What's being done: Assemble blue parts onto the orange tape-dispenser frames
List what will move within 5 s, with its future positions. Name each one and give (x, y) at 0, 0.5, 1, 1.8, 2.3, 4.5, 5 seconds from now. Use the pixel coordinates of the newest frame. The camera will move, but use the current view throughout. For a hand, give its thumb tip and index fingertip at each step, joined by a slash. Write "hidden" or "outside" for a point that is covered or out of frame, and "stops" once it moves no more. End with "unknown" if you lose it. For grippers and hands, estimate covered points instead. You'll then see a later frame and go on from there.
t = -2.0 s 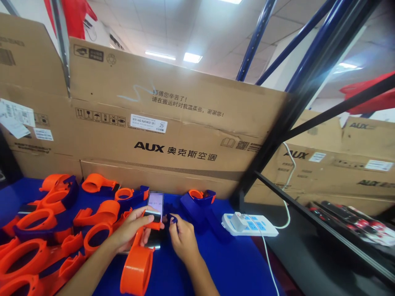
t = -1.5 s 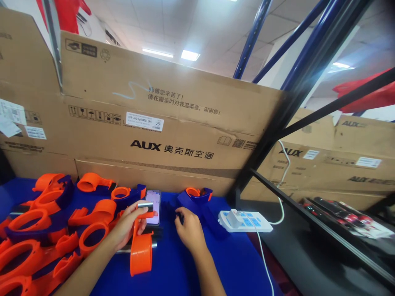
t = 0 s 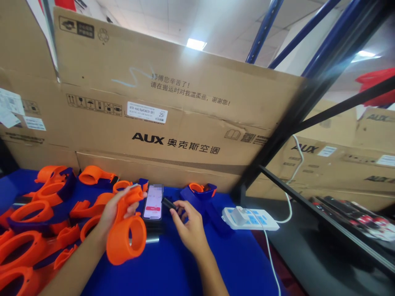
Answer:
orange tape-dispenser frame: (127, 230) (115, 223) (136, 236) (122, 226) (123, 224) (91, 177) (90, 194)
black roller: (170, 204) (162, 214) (155, 224) (155, 224) hidden hidden hidden
serrated metal blade: (133, 187) (140, 190) (146, 192) (188, 195) hidden (151, 242) (151, 242)
left hand: (132, 188)/(139, 188) (118, 181)/(124, 182) (142, 190)/(148, 194) (131, 184)/(136, 186) (125, 182)/(132, 186) (90, 178)/(98, 175) (139, 190)/(139, 185)
right hand: (172, 211)/(171, 205) (132, 233)/(133, 228) (167, 209)/(165, 203) (190, 197)/(189, 198) (131, 245)/(132, 244) (168, 220)/(168, 198) (169, 218)/(165, 202)

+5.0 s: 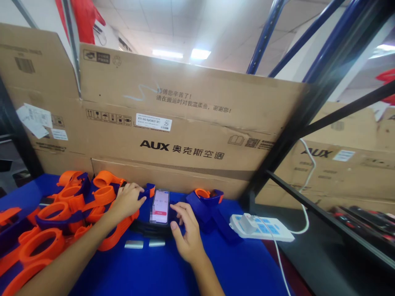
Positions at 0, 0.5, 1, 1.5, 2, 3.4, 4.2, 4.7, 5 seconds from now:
orange tape-dispenser frame: (134, 190) (137, 191) (173, 200) (168, 217) (161, 236) (162, 240) (154, 232) (154, 235) (156, 235)
blue plastic cover: (147, 192) (147, 190) (163, 201) (159, 207) (165, 210) (168, 210) (150, 196) (197, 204) (197, 204)
black roller: hidden hidden hidden (166, 189) (159, 197) (160, 203) (156, 201) (155, 199) (156, 198)
left hand: (147, 194)/(147, 190) (142, 192)/(147, 190) (159, 193)/(162, 185) (167, 212)/(168, 200) (162, 210)/(165, 208) (168, 213)/(163, 195) (156, 199)/(153, 188) (158, 203)/(159, 197) (156, 205)/(156, 201)
right hand: (174, 221)/(171, 205) (173, 221)/(170, 207) (178, 212)/(178, 197) (166, 225)/(169, 205) (173, 213)/(172, 205) (171, 216)/(168, 210) (179, 209)/(174, 203) (208, 207)/(205, 198) (206, 205)/(204, 199)

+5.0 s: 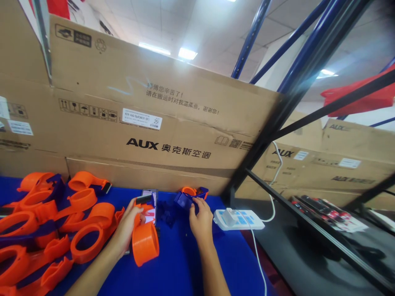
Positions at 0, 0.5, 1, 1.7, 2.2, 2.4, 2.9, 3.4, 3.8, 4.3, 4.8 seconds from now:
orange tape-dispenser frame: (144, 238) (149, 247) (146, 259) (144, 283) (143, 289) (145, 286) (145, 261) (141, 266) (140, 268) (133, 262) (138, 262)
small blue clip: hidden (157, 214) (156, 219) (149, 253) (150, 242) (151, 237) (152, 227) (152, 227) (152, 227) (148, 218) (148, 218)
black roller: (144, 199) (151, 207) (152, 215) (141, 253) (142, 252) (142, 250) (144, 220) (144, 220) (145, 222) hidden hidden
left hand: (144, 207)/(144, 203) (153, 213)/(151, 209) (152, 212)/(154, 217) (143, 252)/(142, 259) (144, 263)/(152, 250) (141, 263)/(152, 250) (148, 225)/(149, 217) (146, 222)/(144, 229) (146, 222)/(144, 230) (140, 215)/(142, 222) (143, 216)/(146, 224)
right hand: (194, 203)/(191, 197) (157, 217)/(156, 209) (157, 225)/(157, 214) (157, 263)/(161, 266) (151, 264)/(161, 269) (154, 260)/(161, 269) (154, 230)/(153, 230) (153, 230)/(148, 227) (153, 231)/(149, 232) (154, 228)/(149, 215) (155, 231)/(150, 213)

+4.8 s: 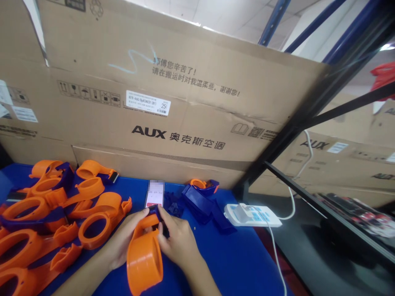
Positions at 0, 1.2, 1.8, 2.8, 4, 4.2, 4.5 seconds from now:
orange tape-dispenser frame: (144, 255) (145, 259) (138, 261) (139, 261) (144, 262) (134, 251) (122, 245)
small blue clip: (156, 210) (160, 218) (159, 216) (189, 211) hidden hidden hidden
black roller: hidden (148, 212) (147, 213) (147, 212) (150, 215) (164, 206) (154, 218)
serrated metal blade: hidden hidden hidden hidden hidden (141, 200) (127, 193)
left hand: (150, 208)/(153, 216) (152, 212)/(151, 219) (148, 211)/(149, 219) (149, 212)/(147, 219) (153, 214)/(150, 219) (141, 205)/(139, 217) (125, 196)/(127, 218)
right hand: (162, 224)/(157, 206) (158, 222)/(156, 205) (162, 220)/(155, 214) (190, 211)/(187, 207) (159, 221)/(154, 213) (170, 213)/(166, 206) (161, 222)/(159, 218)

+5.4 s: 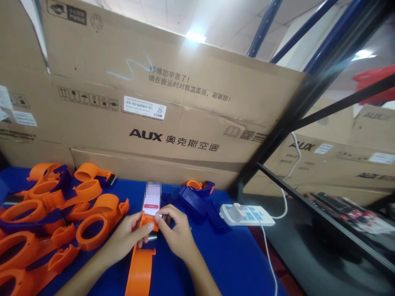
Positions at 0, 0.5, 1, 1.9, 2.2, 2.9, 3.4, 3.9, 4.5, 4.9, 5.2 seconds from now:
orange tape-dispenser frame: (140, 261) (102, 242) (104, 244) (143, 246) (142, 225) (141, 187) (122, 190) stops
orange tape-dispenser frame: (194, 185) (194, 185) (194, 185) (194, 185) (194, 185) (194, 185) (194, 185) (195, 185) (198, 180) (182, 168) (142, 222)
blue plastic cover: (205, 189) (205, 189) (205, 189) (205, 189) (205, 189) (205, 189) (205, 189) (206, 188) (202, 188) (192, 180) (160, 208)
serrated metal blade: (150, 214) (178, 196) (144, 238) hidden hidden hidden hidden (149, 242) stops
left hand: (153, 221)/(154, 223) (107, 196)/(110, 211) (106, 195)/(109, 211) (133, 204)/(142, 200) (126, 201)/(128, 188) (155, 233)/(157, 232) (149, 225)/(150, 231) (152, 228)/(154, 236) (149, 224)/(151, 230) (149, 214)/(156, 212) (133, 202)/(149, 200)
right hand: (157, 215)/(156, 216) (182, 202)/(181, 204) (154, 237)/(151, 238) (153, 246)/(149, 216) (147, 247)/(150, 208) (144, 202)/(147, 177) (132, 198)/(128, 181) (210, 186)/(208, 184) (213, 186)/(209, 183) (197, 189)/(190, 185) (171, 213)/(161, 214)

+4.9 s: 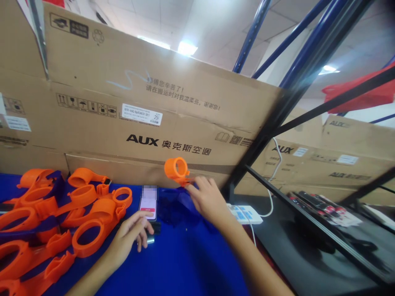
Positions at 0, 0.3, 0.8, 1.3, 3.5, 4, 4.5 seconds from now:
orange tape-dispenser frame: (178, 171) (140, 225) (148, 245) (144, 251) hidden hidden (147, 277)
blue plastic cover: (188, 183) (157, 210) (147, 220) (147, 221) (152, 224) (154, 222) (200, 206)
left hand: (147, 216)/(153, 215) (131, 206)/(146, 203) (146, 219)/(147, 202) (143, 214)/(144, 205) unknown
right hand: (192, 190)/(185, 188) (168, 215)/(158, 216) (154, 209)/(153, 194) (151, 218)/(152, 224) (159, 206)/(155, 207) (161, 205)/(156, 206) (203, 192)/(197, 193)

